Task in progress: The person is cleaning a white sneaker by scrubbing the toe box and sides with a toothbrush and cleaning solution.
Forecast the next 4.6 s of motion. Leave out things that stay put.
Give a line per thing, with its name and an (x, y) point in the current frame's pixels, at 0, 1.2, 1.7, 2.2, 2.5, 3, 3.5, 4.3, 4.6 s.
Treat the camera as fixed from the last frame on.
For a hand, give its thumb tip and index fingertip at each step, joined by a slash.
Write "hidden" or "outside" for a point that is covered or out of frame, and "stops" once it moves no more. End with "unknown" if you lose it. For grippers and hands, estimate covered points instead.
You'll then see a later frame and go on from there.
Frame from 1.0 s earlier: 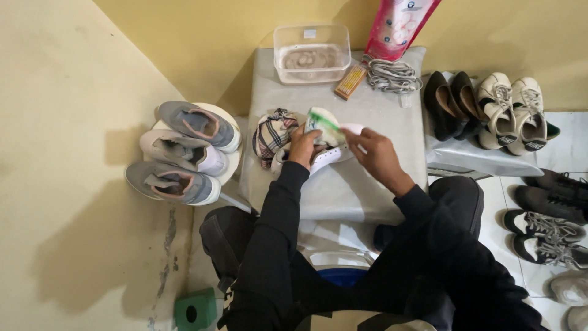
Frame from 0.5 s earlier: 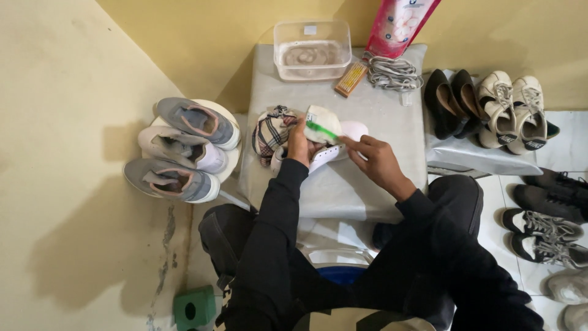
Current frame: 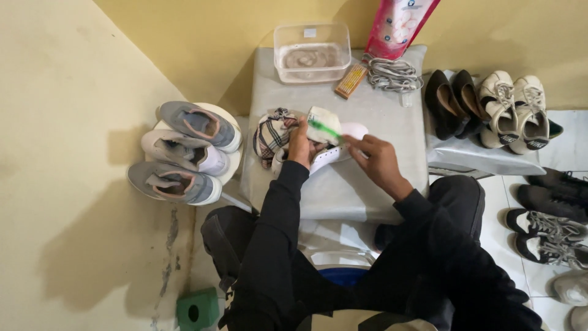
green toothbrush: (331, 132) (336, 119) (337, 120) (336, 122) (339, 119) (343, 115) (334, 128) (349, 110) (344, 111)
left hand: (303, 116)/(314, 121) (324, 122)/(325, 124) (325, 124)/(325, 125) (313, 120)/(320, 124) (309, 116)/(321, 122) stops
right hand: (349, 145)/(344, 138) (352, 134)/(347, 126) (355, 133)/(349, 126) (355, 134)/(348, 129) (357, 133)/(350, 126) (360, 132)/(355, 124) (353, 141)/(348, 135) (366, 127)/(360, 120) (361, 129)/(355, 121)

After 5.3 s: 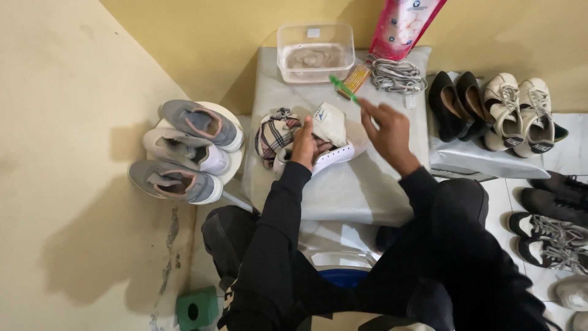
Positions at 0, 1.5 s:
right hand: (363, 111)/(358, 101) (321, 61)/(337, 51)

